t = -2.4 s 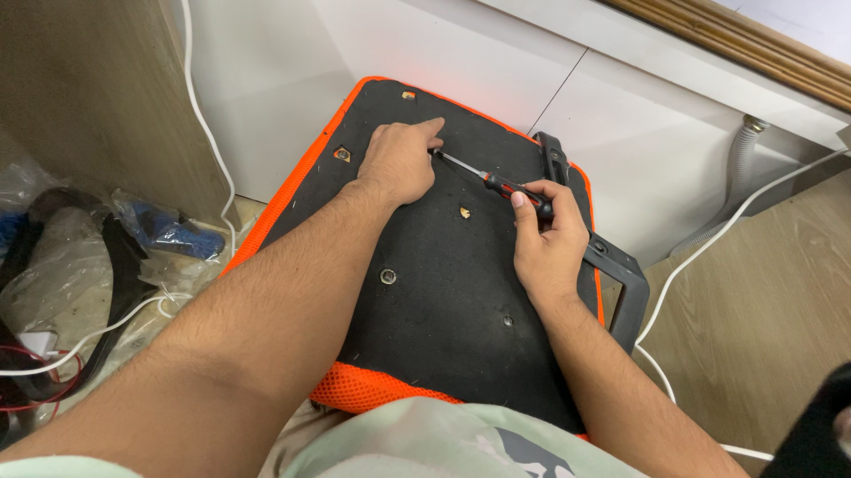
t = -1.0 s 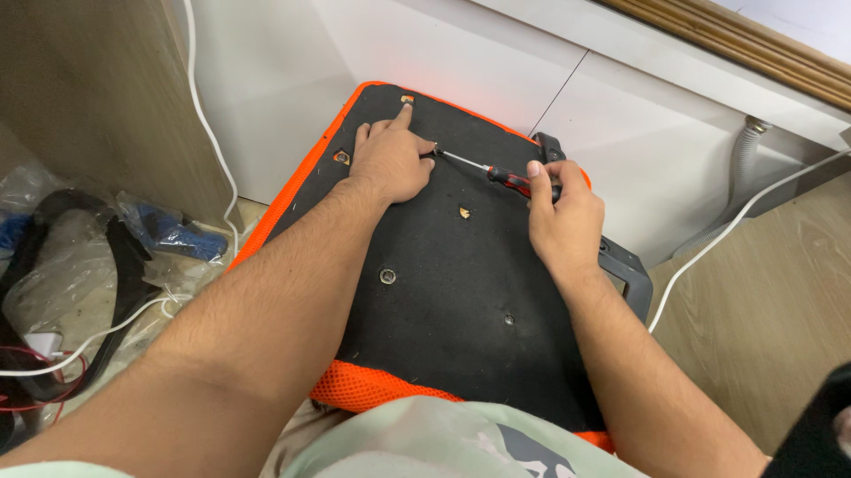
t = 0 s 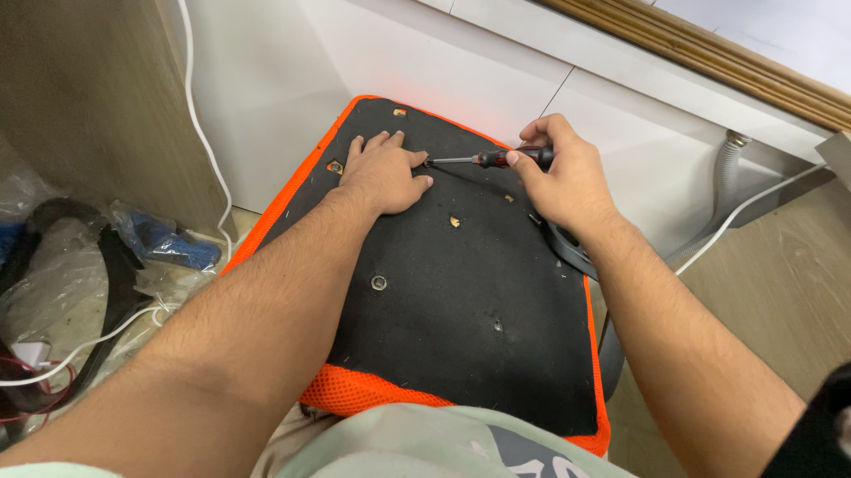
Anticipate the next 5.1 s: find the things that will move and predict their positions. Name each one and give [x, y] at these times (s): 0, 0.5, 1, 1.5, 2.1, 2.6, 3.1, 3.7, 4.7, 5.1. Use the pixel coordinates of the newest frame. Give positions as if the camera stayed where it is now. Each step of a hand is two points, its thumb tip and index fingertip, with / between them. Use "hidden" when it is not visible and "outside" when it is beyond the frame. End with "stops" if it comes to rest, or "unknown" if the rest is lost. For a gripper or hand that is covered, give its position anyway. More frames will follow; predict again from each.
screwdriver with red and black handle: [492, 159] [487, 202] [478, 213] stops
right hand: [509, 152]/[526, 132] [500, 212]/[510, 206] [486, 233]/[497, 216] [485, 232]/[498, 213] [498, 216]/[500, 210] [494, 224]/[500, 209] [492, 219]/[499, 208] [500, 218]/[503, 209] [485, 231]/[512, 213] [492, 219]/[498, 223]

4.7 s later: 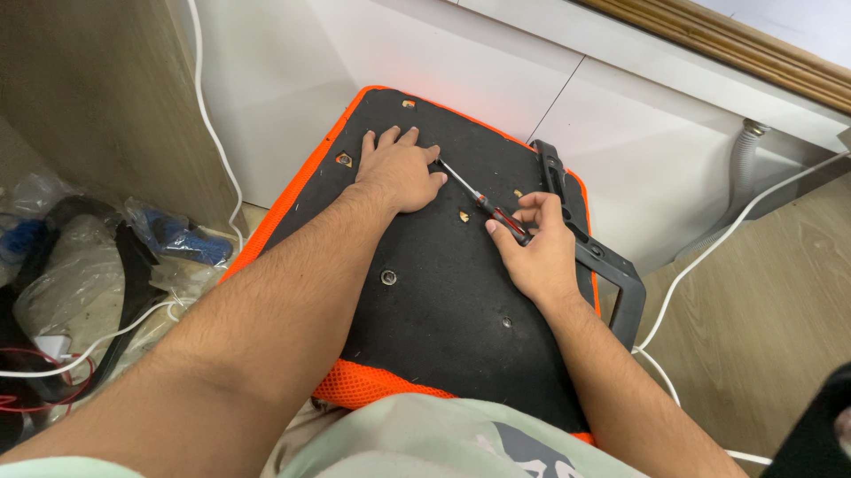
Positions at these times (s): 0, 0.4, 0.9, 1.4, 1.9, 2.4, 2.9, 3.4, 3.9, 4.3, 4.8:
screwdriver with red and black handle: [487, 203] [487, 201] [488, 199] [488, 196] [488, 189] [488, 185] [487, 195] [482, 193] [485, 189] stops
right hand: [495, 226]/[522, 207] [501, 214]/[508, 217] [508, 206]/[512, 212] [506, 201]/[509, 212] [494, 199]/[504, 203] [489, 200]/[502, 197] [480, 208]/[485, 214] [485, 197]/[480, 213] [490, 195]/[487, 202] [487, 184]/[489, 179] [477, 194]/[505, 183]

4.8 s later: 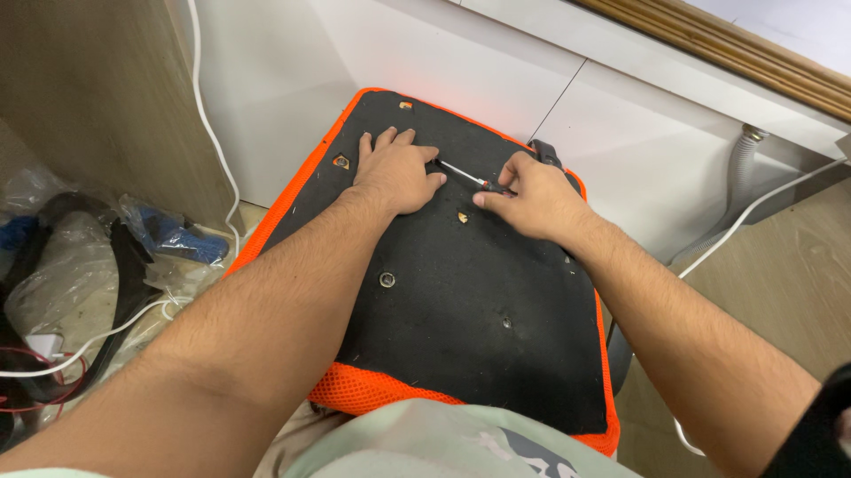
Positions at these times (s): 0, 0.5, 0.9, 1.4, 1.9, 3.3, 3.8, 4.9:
screwdriver with red and black handle: [489, 186] [487, 190] [485, 195] [509, 187] [499, 198] [626, 214] [613, 218] [501, 183]
right hand: [478, 196]/[507, 186] [483, 198]/[506, 195] [482, 202]/[497, 209] [502, 202]/[505, 206] [489, 215]/[501, 209] [617, 224]/[612, 238] [609, 220]/[604, 240] [511, 191]/[512, 188]

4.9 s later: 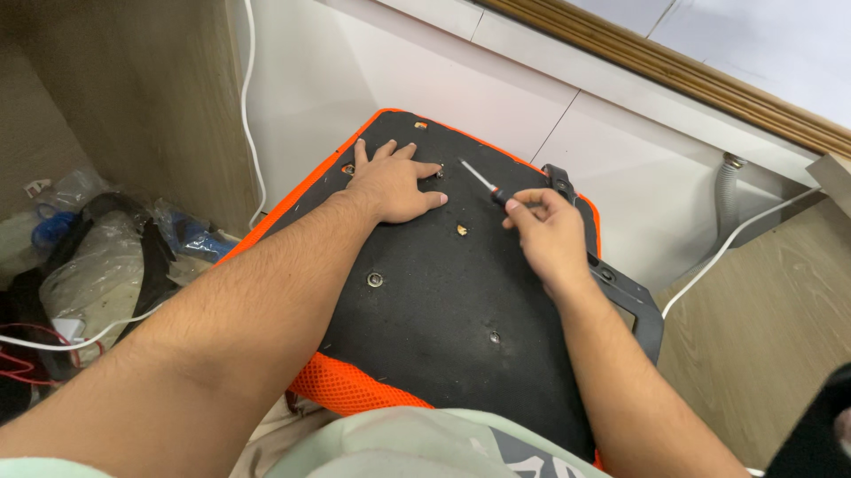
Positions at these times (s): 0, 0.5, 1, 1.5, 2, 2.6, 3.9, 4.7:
screwdriver with red and black handle: [499, 194] [490, 216] [484, 215] [485, 213] [487, 215] [487, 219] stops
right hand: [508, 202]/[510, 199] [500, 228]/[504, 221] [489, 226]/[492, 220] [487, 225]/[498, 218] [494, 222]/[499, 233] [497, 234]/[510, 227] [500, 228]/[509, 222] [495, 234]/[507, 235]

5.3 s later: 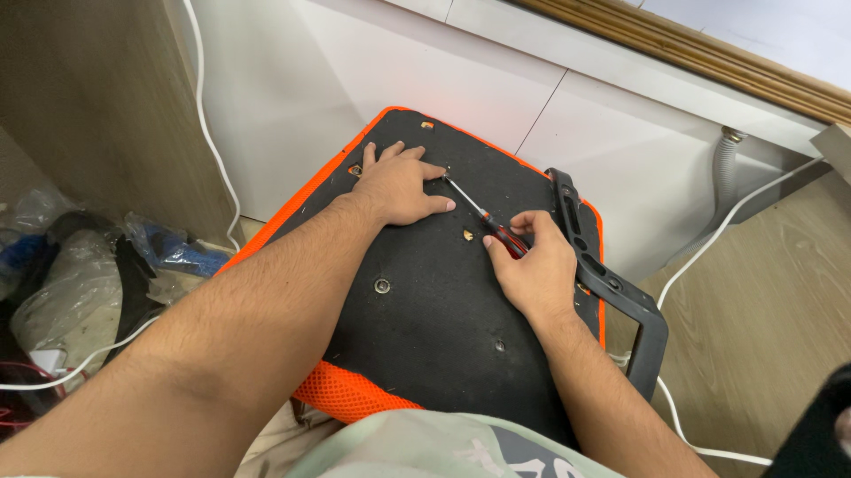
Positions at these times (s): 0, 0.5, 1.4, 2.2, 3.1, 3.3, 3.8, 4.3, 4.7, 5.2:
screwdriver with red and black handle: [489, 220] [489, 221] [490, 219] [488, 219] [489, 219] [490, 222] [489, 222] [491, 220] [496, 205] [498, 206]
right hand: [490, 238]/[515, 225] [489, 241]/[511, 234] [491, 237]/[512, 229] [488, 242]/[509, 228] [491, 235]/[507, 230] [490, 240]/[510, 232] [493, 243]/[513, 230] [498, 241]/[520, 224] [512, 215]/[517, 206] [516, 214]/[532, 196]

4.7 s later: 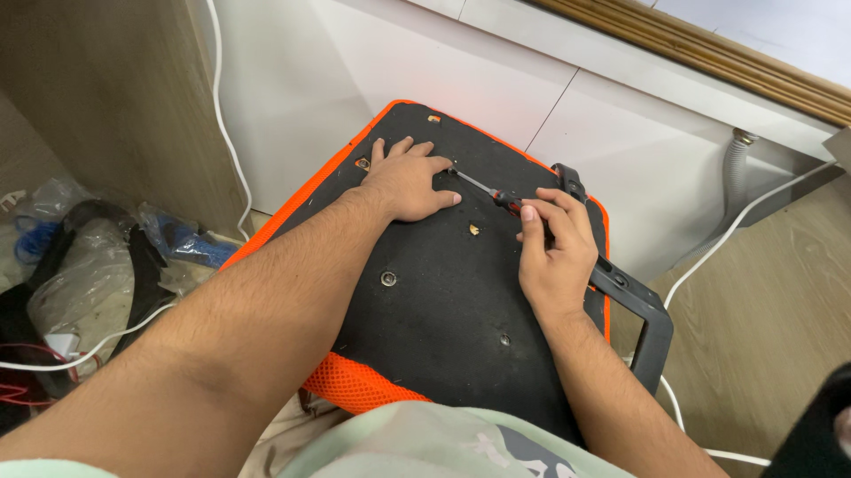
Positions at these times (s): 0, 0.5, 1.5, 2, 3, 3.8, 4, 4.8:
right hand: [522, 212]/[527, 202] [525, 210]/[542, 193] [518, 216]/[543, 199] [523, 214]/[546, 199] [526, 210]/[545, 201] [532, 207]/[532, 210] stops

